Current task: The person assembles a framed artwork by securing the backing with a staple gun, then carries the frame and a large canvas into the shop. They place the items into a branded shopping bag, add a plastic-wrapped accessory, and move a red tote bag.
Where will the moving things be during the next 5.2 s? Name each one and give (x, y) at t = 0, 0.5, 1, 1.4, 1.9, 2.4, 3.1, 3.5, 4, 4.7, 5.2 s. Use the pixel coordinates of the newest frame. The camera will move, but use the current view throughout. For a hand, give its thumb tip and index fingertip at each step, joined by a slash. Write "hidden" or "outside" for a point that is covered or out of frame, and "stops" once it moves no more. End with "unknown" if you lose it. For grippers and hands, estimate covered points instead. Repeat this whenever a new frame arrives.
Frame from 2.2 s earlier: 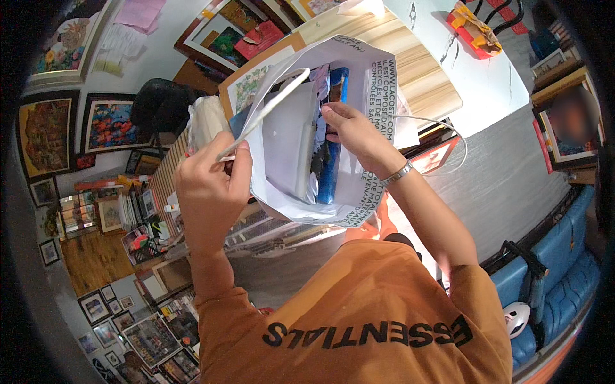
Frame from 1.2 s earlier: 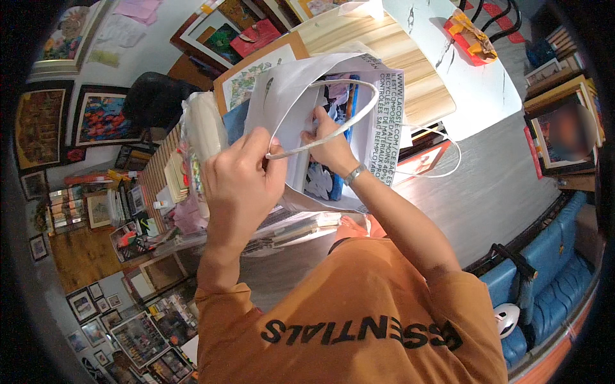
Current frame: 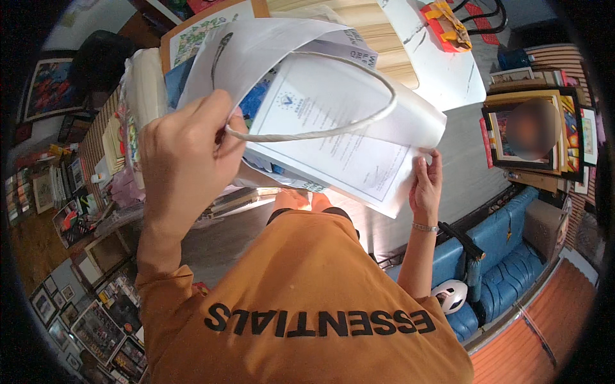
white Lacoste paper shopping bag: (269, 86) (270, 91) (277, 86) (300, 93) (272, 91) (260, 90) (228, 78) (208, 75) (210, 75) (246, 97) (262, 104)
translucent document folder with certificate: (341, 132) (344, 132) (328, 125) (340, 93) (276, 49) (246, 57) hidden hidden hidden (257, 49) hidden
blue-edged painted canvas: (256, 101) (256, 101) (287, 97) (310, 96) (226, 73) (222, 83) (180, 77) (172, 74) (173, 75) (219, 87) hidden
small picture with brown backing: hidden hidden hidden hidden (265, 79) (264, 69) (219, 56) (209, 64) (210, 59) (235, 70) hidden
left hand: (235, 115)/(218, 125) (233, 116)/(214, 126) (228, 112)/(208, 124) (203, 97)/(187, 120) (183, 95)/(167, 114) (165, 94)/(148, 116) (147, 83)/(129, 111) (128, 81)/(110, 111) (132, 79)/(112, 110) (160, 102)/(144, 123) (329, 185)/(323, 180)
right hand: (421, 157)/(424, 146) (422, 161)/(426, 148) (386, 136)/(388, 121) (277, 111)/(315, 91) (189, 115)/(220, 86) (221, 113)/(222, 88) (184, 114)/(191, 90) (171, 114)/(182, 84) (171, 120)/(184, 85) (211, 119)/(214, 97) (311, 166)/(306, 154)

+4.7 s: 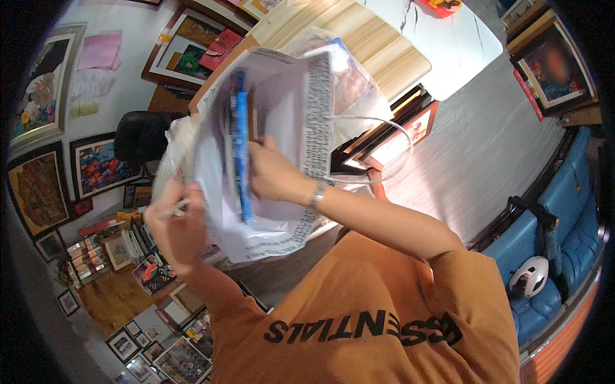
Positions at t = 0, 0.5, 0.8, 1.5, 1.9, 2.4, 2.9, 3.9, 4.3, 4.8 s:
white Lacoste paper shopping bag: (264, 154) (295, 146) (300, 150) (300, 151) (299, 153) (290, 155) (280, 152) (269, 143) stops
translucent plastic bag with accessories: (351, 82) (351, 82) (351, 82) (351, 82) (351, 82) (351, 82) (351, 82) (346, 62) stops
left hand: (197, 181)/(191, 198) (371, 201)/(363, 198) (388, 196)/(376, 194) (279, 192)/(277, 196) (273, 193)/(276, 186) (255, 197)/(260, 188) (235, 182)/(239, 178) (366, 121)/(363, 115) (350, 96)/(346, 97) (367, 128)/(364, 127)
right hand: (251, 172)/(248, 153) (356, 184)/(349, 174) (449, 173)/(448, 172) (305, 108)/(319, 91) (296, 106)/(321, 100) (295, 110)/(312, 101) (299, 109)/(314, 101) (382, 114)/(380, 118) (373, 117)/(378, 116) (434, 95)/(427, 83)

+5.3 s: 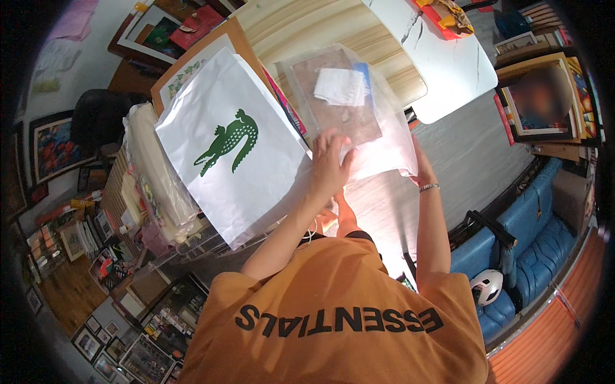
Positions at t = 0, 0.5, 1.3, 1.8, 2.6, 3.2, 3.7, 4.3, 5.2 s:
translucent plastic bag with accessories: (346, 110) (355, 114) (360, 108) (353, 140) (294, 217) (299, 244) (311, 248) (340, 276) (453, 247)
left hand: (353, 152)/(343, 138) (339, 107)/(327, 112) unknown
right hand: (411, 137)/(396, 139) (413, 121)/(411, 118) (362, 167)/(370, 163) (338, 246)/(362, 237) (332, 302)/(338, 287) (342, 330)/(374, 336) (358, 340)/(375, 346) (349, 360)/(359, 369) (453, 331)/(470, 336)

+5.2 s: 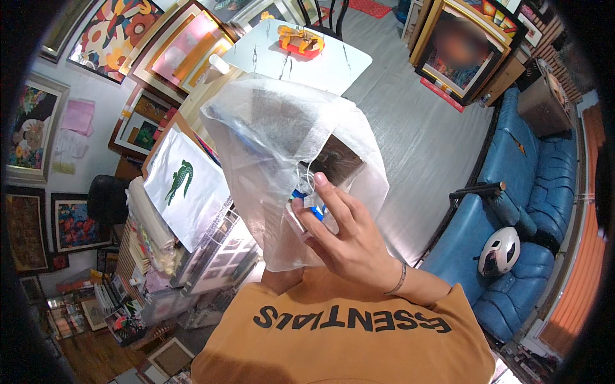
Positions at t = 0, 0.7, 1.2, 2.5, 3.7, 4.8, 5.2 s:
translucent plastic bag with accessories: (293, 168) (286, 136) (247, 126) (278, 123) (249, 130) (222, 130) (222, 130)
right hand: (314, 232)/(300, 210) (310, 218)/(319, 173) (286, 204)/(271, 189) (263, 84)/(265, 92) (264, 131)/(265, 130) (268, 123)/(272, 120) (362, 86)/(362, 91)

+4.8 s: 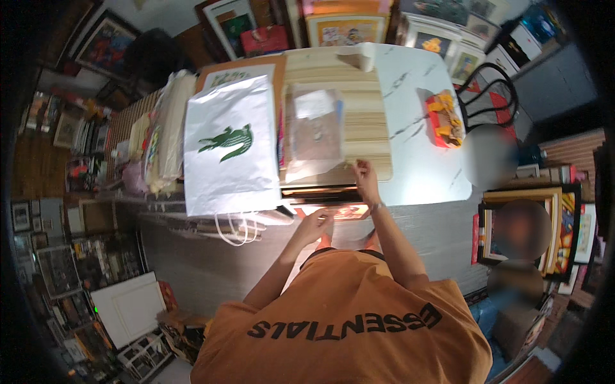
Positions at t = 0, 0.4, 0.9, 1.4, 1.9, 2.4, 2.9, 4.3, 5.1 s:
left hand: (333, 219)/(331, 216) (394, 208)/(390, 210) (469, 217)/(463, 219) (507, 166)/(501, 168) (474, 122)/(478, 126) (481, 149)/(481, 151) (490, 171)/(489, 173) (415, 57)/(414, 61) (345, 49)/(344, 53)
right hand: (352, 164)/(357, 162) (442, 217)/(438, 217) (500, 233)/(496, 231) (484, 254)/(481, 257) (519, 164)/(519, 168) (511, 97)/(510, 101) (489, 75)/(488, 76) (389, 18)/(388, 19) (325, 24)/(323, 24)

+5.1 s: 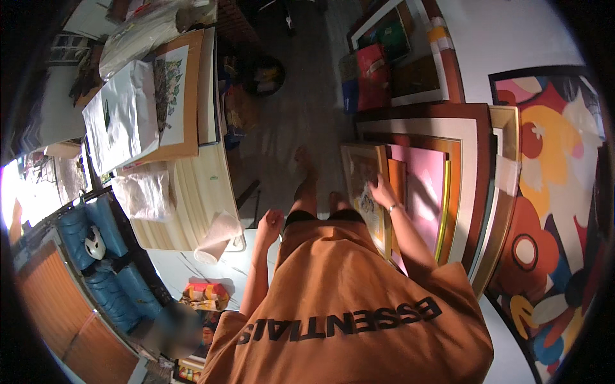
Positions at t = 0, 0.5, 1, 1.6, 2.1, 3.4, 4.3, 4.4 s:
red tote bag with cream handles: (373, 77) (373, 77) (357, 78) (362, 76) (356, 28) (136, 193) (129, 187) (130, 186)
left hand: (281, 215)/(280, 212) (264, 164)/(263, 164) (269, 130)/(268, 131) (270, 132)/(269, 134) (278, 119)/(277, 120) (106, 180)/(106, 176) (118, 182)/(116, 176) (119, 180)/(117, 174)
right hand: (368, 181)/(376, 175) (371, 101)/(378, 100) (354, 106)/(356, 98) (359, 95)/(364, 94) (373, 61)/(372, 60) (193, 176)/(178, 179) (184, 192)/(171, 183) (183, 191)/(170, 182)

